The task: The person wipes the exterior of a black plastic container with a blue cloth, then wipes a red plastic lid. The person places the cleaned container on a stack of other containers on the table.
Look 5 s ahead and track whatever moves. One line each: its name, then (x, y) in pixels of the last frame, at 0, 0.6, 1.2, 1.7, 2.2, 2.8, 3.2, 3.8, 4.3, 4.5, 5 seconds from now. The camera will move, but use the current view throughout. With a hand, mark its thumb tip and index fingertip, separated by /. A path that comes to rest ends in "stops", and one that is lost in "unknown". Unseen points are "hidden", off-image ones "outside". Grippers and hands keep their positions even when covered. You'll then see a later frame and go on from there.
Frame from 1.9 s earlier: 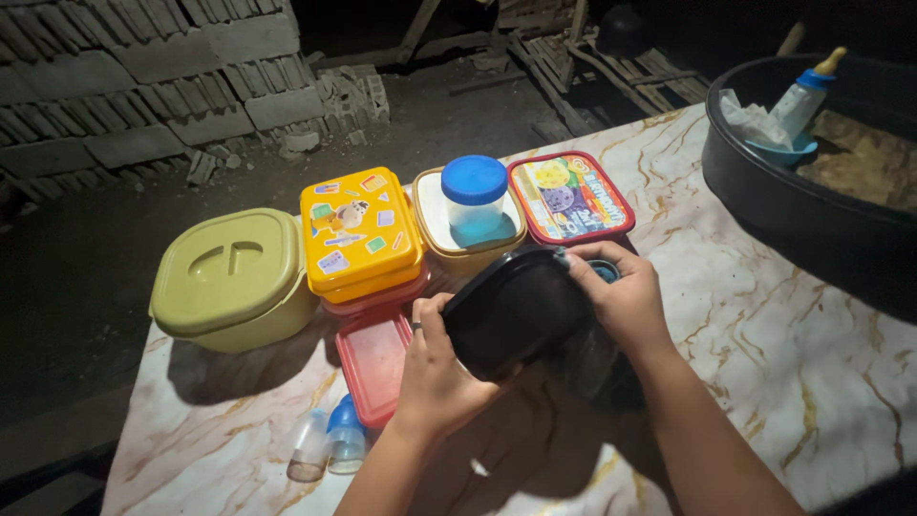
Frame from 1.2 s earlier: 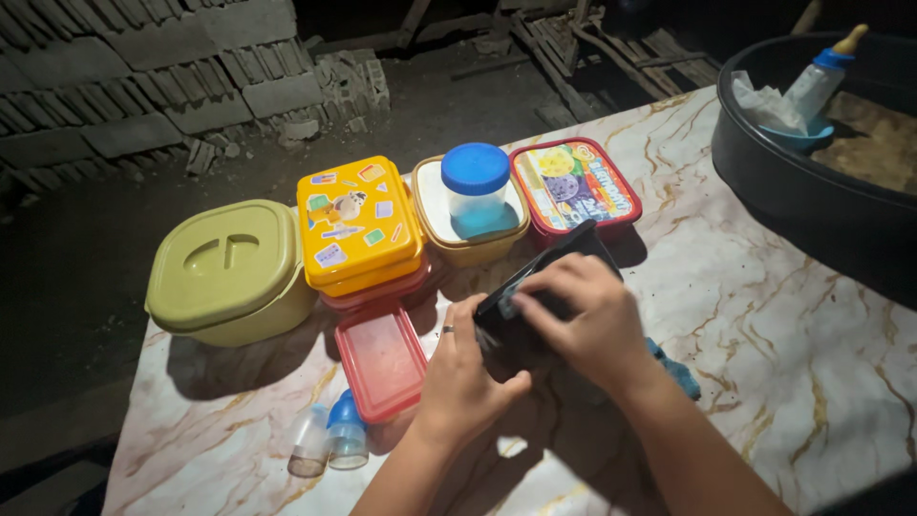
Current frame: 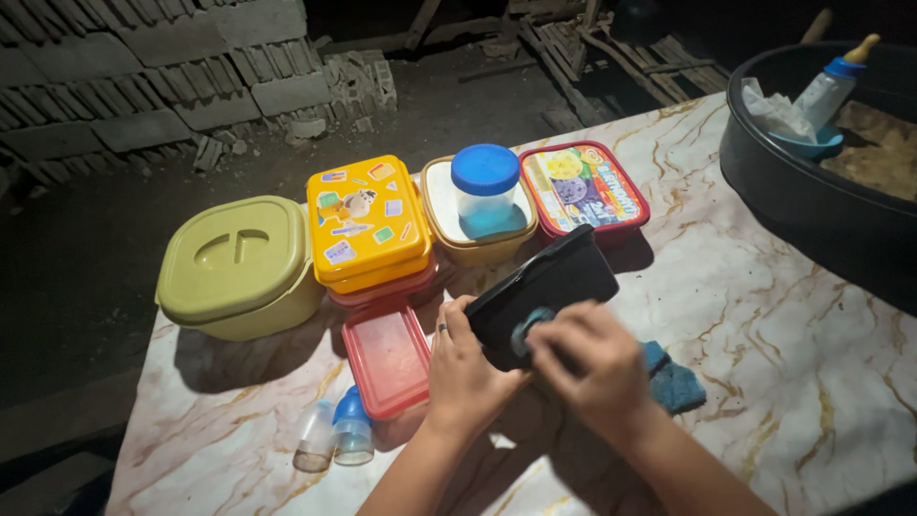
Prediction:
black Hershey's ice cream tub: (542, 298) (543, 303) (533, 297) (559, 303) (562, 309) (561, 309) (561, 316) (550, 308) (530, 286) (527, 291) (541, 299)
blue cloth: (665, 376) (662, 379) (659, 373) (664, 374) (660, 376) (691, 377) (630, 353) (625, 348) (667, 374) (680, 375) (624, 346)
left hand: (530, 363)/(471, 299) (531, 359)/(474, 301) (522, 368)/(457, 285) (548, 376)/(463, 292) (538, 372)/(464, 282) (530, 390)/(500, 289) (528, 383)/(500, 302) (521, 375)/(478, 296) (517, 351)/(459, 289) (523, 351)/(463, 292) (520, 368)/(463, 291)
right hand: (540, 344)/(544, 334) (531, 346)/(539, 335) (546, 350)/(538, 346) (520, 338)/(519, 317) (517, 353)/(509, 331) (562, 318)/(559, 300) (630, 264)/(631, 254) (625, 262)/(621, 256) (550, 327)/(532, 304) (609, 297)/(596, 257) (620, 277)/(596, 266)

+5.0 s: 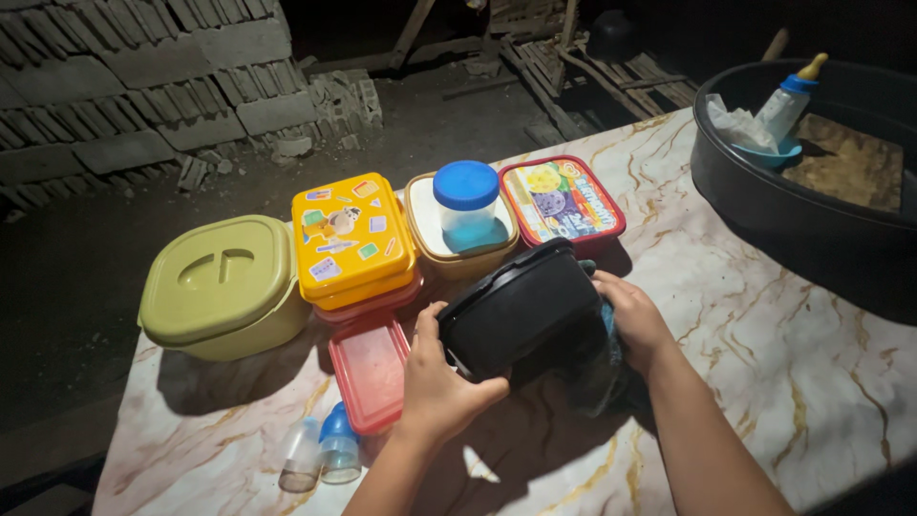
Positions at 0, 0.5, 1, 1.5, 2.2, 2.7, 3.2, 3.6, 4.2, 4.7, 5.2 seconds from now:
black Hershey's ice cream tub: (520, 308) (515, 313) (511, 309) (527, 311) (522, 310) (534, 316) (536, 317) (540, 321) (537, 327) stops
blue cloth: (605, 351) (658, 387) (588, 369) (625, 378) (585, 315) (643, 377) (539, 349) (534, 371) (650, 375) stops
left hand: (502, 376)/(445, 303) (511, 385)/(452, 307) (505, 375)/(446, 303) (495, 364)/(467, 304) (537, 409)/(515, 350) (535, 395)/(480, 306) (532, 383)/(463, 295) (469, 329)/(476, 324) (456, 327)/(468, 327) (449, 328)/(453, 313) (451, 330)/(457, 309)
right hand: (598, 284)/(574, 274) (561, 308)/(551, 291) (587, 296)/(577, 282) (496, 390)/(483, 366) (582, 296)/(581, 279) (510, 383)/(506, 372) (532, 372)/(518, 327) (531, 382)/(530, 369) (495, 372)/(512, 353) (495, 376)/(500, 362) (497, 374)/(496, 356)

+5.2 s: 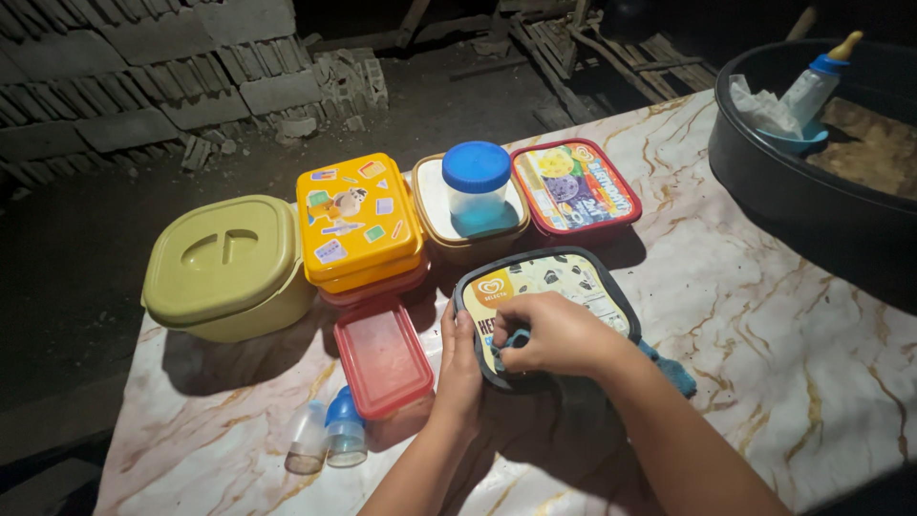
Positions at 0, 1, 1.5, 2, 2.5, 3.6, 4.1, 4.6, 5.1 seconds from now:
right hand: (507, 363)/(507, 345) (498, 352)/(506, 341) (509, 363)/(517, 349) (519, 359)/(520, 345) (509, 366)/(514, 347) (492, 355)/(500, 345) (482, 347)/(489, 334) (481, 317)/(488, 306) (484, 317)/(490, 305)

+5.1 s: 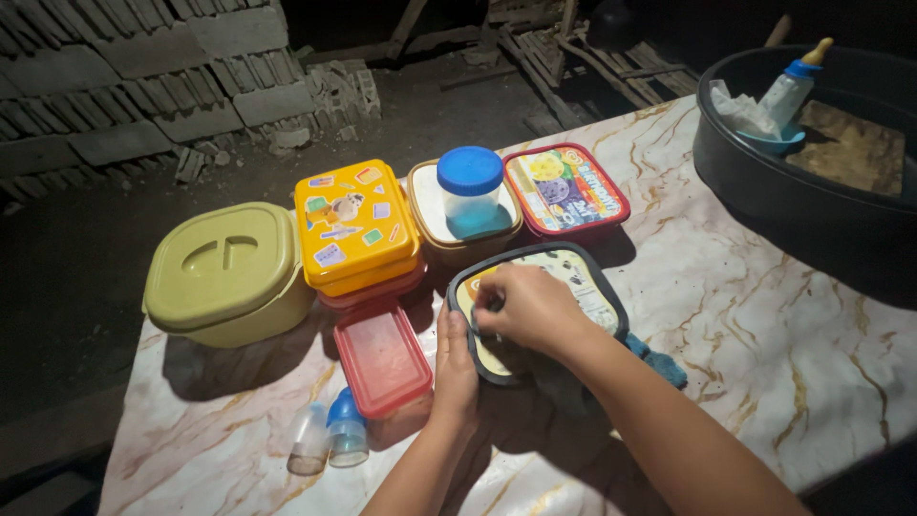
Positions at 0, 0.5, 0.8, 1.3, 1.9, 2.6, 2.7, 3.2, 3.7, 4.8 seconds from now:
blue cloth: (655, 361) (656, 364) (665, 366) (567, 379) (553, 363) (553, 365) (553, 364) (566, 358) (567, 367) (602, 371)
left hand: (453, 315)/(458, 293) (456, 315)/(462, 290) (456, 316)/(459, 291) (459, 313)/(460, 291) (489, 329)/(463, 286) (504, 344)/(469, 286) (505, 348)/(470, 284) (503, 336)/(472, 288) (501, 340)/(474, 288) (505, 343)/(479, 292)
right hand: (479, 318)/(484, 306) (480, 326)/(483, 314) (484, 309)/(486, 294) (486, 319)/(489, 307) (466, 290)/(472, 278) (470, 287)/(476, 280) (466, 301)/(472, 291) (507, 260)/(512, 254) (513, 298)/(484, 278) (572, 283)/(540, 258)

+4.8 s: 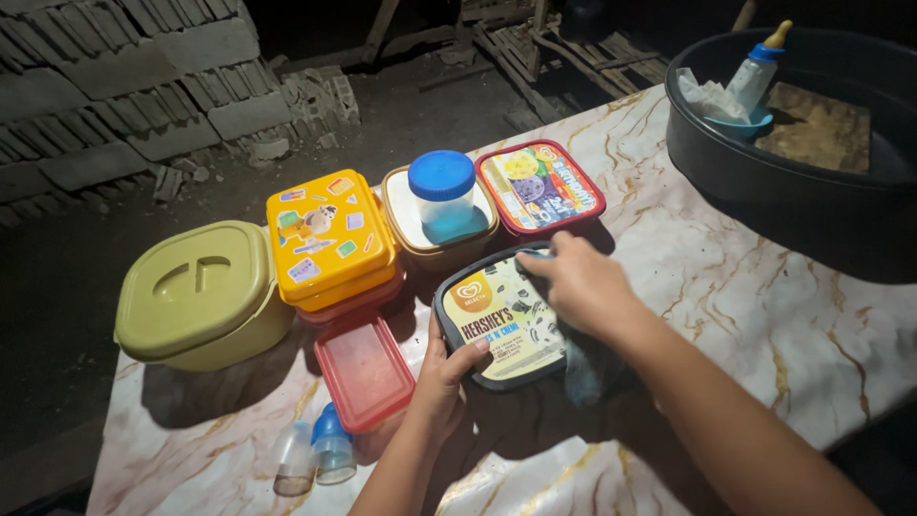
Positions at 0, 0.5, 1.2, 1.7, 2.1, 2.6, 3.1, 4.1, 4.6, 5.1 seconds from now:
blue cloth: (585, 367) (590, 372) (590, 375) (603, 374) (601, 372) (599, 374) (600, 411) (633, 366) (600, 420) (580, 396)
left hand: (486, 345)/(459, 295) (485, 347)/(459, 297) (481, 342)/(462, 299) (473, 329)/(458, 297) (472, 329)/(459, 297) (472, 327)/(456, 295) (471, 334)/(457, 295) (454, 322)/(452, 302) stops
right hand: (550, 280)/(517, 257) (564, 278)/(536, 255) (559, 275)/(534, 257) (591, 277)/(561, 262) (590, 275)/(555, 261) (584, 276)/(555, 260) (597, 335)/(583, 303) (525, 398)/(513, 353) (545, 351)/(510, 335) (530, 335)/(534, 317)

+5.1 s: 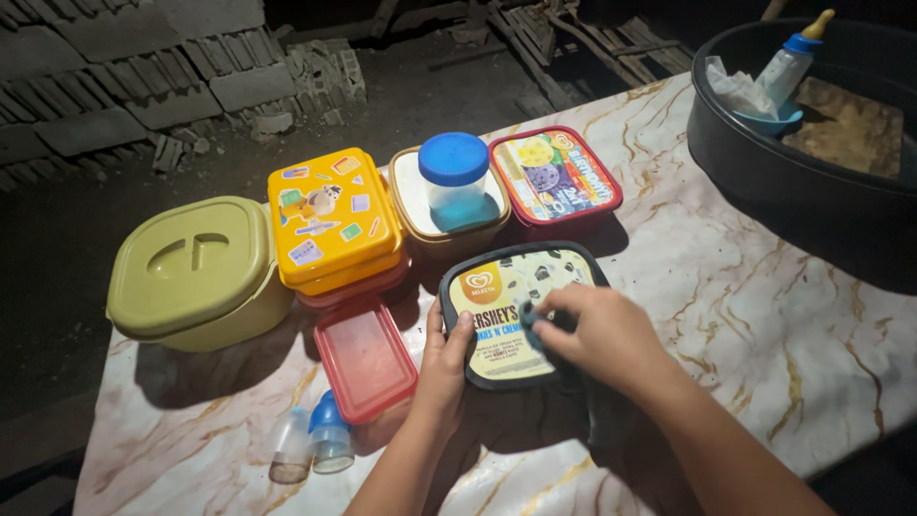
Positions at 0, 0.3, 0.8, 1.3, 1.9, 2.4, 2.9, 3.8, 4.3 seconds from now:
blue cloth: (590, 394) (614, 373) (605, 428) (638, 376) (649, 370) (601, 414) (649, 364) (646, 333) (601, 303)
right hand: (541, 329)/(545, 311) (581, 292)/(587, 276) (566, 375)/(552, 365) (502, 400)/(494, 383) (546, 377)/(534, 367) (590, 380)/(574, 356) (547, 393)/(528, 371) (542, 360)/(535, 303) (462, 325)/(481, 248)

